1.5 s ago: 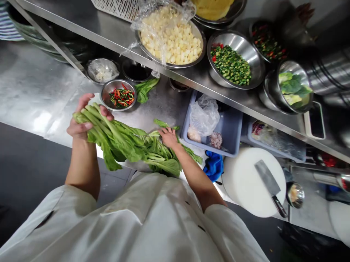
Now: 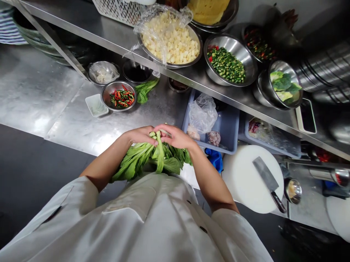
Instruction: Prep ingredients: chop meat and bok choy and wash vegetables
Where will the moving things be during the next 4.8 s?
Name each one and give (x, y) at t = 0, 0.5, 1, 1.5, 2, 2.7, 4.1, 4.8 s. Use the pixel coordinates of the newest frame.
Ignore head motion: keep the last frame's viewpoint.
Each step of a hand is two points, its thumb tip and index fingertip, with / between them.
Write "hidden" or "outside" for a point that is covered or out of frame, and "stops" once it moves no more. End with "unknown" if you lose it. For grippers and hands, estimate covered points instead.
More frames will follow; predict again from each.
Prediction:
bunch of bok choy: (139, 154) (136, 147) (145, 149) (124, 145) (127, 149) (124, 147) (128, 150) (104, 147)
left hand: (157, 145)/(160, 142) (155, 134)/(159, 127) (153, 130)/(153, 126) (119, 125)/(118, 114) (124, 137)/(125, 131) (115, 134)/(115, 128) (121, 141)/(119, 134) (89, 134)/(84, 127)
right hand: (161, 138)/(156, 134) (165, 129)/(169, 129) (185, 144)/(187, 143) (177, 142)/(174, 140) (163, 125)/(164, 123) (168, 140)/(167, 137) (158, 136)/(157, 140) (172, 143)/(171, 140)

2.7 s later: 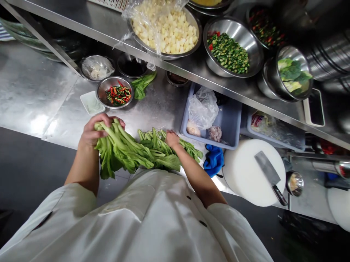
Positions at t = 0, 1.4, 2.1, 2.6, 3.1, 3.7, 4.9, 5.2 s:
bunch of bok choy: (120, 147) (125, 149) (100, 147) (121, 149) (156, 159) (222, 177) outside (314, 187)
left hand: (109, 134)/(109, 127) (117, 140)/(115, 133) (82, 135)/(77, 127) (108, 141)/(108, 132) (165, 141)/(166, 134) (241, 161)/(253, 162) (325, 193)/(320, 182) (292, 171)/(290, 167)
right hand: (167, 137)/(167, 133) (156, 134)/(156, 138) (172, 140)/(170, 137) (169, 134)/(170, 121) (172, 130)/(173, 129) (250, 144)/(243, 144) outside (309, 144)/(293, 149)

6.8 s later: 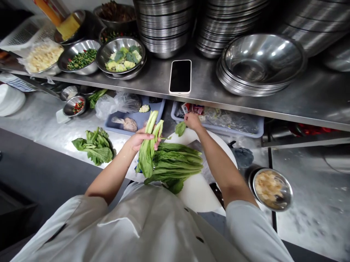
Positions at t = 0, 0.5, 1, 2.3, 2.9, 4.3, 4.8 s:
bunch of bok choy: (174, 163) (174, 163) (173, 164) (178, 155) (175, 154) (176, 164) (176, 164)
cleaver with dark handle: (211, 178) (211, 178) (211, 178) (204, 172) (204, 175) (202, 185) (228, 181)
left hand: (155, 138)/(159, 134) (165, 140)/(163, 135) (192, 159)/(192, 145) (193, 167)/(200, 146) (194, 165)/(198, 148) (208, 171)/(209, 159) (204, 146)/(202, 139)
right hand: (185, 119)/(185, 118) (165, 135)/(169, 136) (214, 144)/(218, 144) (202, 194)/(202, 184) (204, 203)/(202, 195) (201, 206)/(200, 208) (223, 204)/(223, 209)

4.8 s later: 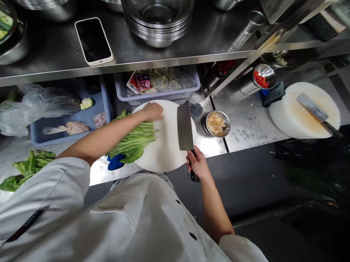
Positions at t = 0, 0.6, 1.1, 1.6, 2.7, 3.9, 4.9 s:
bunch of bok choy: (134, 138) (134, 138) (119, 141) (152, 135) (152, 135) (148, 150) (129, 168)
cleaver with dark handle: (186, 132) (177, 123) (177, 120) (177, 120) (160, 127) hidden (182, 123)
small steel bowl: (158, 9) (158, 9) (158, 9) (158, 9) (158, 9) (158, 9) outside
left hand: (161, 114)/(158, 110) (147, 111)/(148, 108) (143, 138)/(144, 142) (157, 140)/(142, 130) (158, 145)/(146, 136) (155, 149)/(148, 144) (129, 167)/(134, 154)
right hand: (186, 150)/(189, 154) (183, 142)/(185, 135) (143, 135)/(144, 126) unknown

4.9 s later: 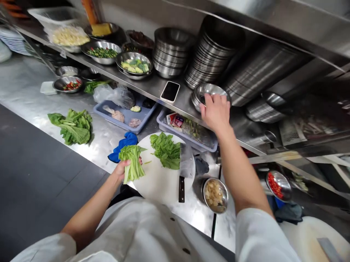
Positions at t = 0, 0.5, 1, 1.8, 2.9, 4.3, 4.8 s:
bunch of bok choy: (132, 162) (85, 177) (85, 148) (105, 135) stops
cleaver with dark handle: (185, 166) (185, 166) (185, 166) (187, 165) (181, 176) (180, 180) (174, 158)
small steel bowl: (211, 95) (203, 97) (102, 152) (104, 137) stops
left hand: (130, 162)/(138, 158) (78, 172)/(96, 164) (89, 147)/(90, 145) (148, 144)/(150, 137) (175, 135)/(176, 132) unknown
right hand: (200, 111)/(201, 109) (194, 103)/(200, 104) (106, 163)/(106, 165) (181, 185)/(187, 177) (181, 195)/(181, 200) (175, 202)/(174, 207) (163, 173)/(167, 167)

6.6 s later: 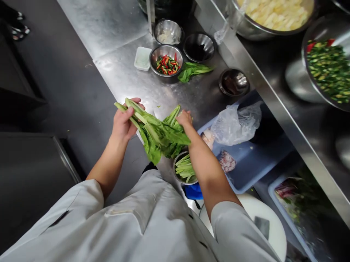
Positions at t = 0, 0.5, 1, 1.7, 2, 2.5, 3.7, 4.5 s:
small bunch of bok choy: (153, 131) (145, 136) (194, 181) outside outside outside (232, 234) (242, 242)
left hand: (134, 106)/(139, 102) (145, 119)/(146, 111) (169, 153)/(171, 144) (257, 254)/(260, 234) (251, 257)/(249, 243) outside/(276, 250) (221, 193)/(222, 190) (180, 126)/(177, 110)
right hand: (178, 117)/(181, 114) (181, 107)/(181, 102) (330, 207)/(348, 187) (268, 255)/(261, 244) (254, 255)/(251, 254) (311, 249)/(300, 236) (238, 226)/(238, 219) (204, 208)/(200, 203)

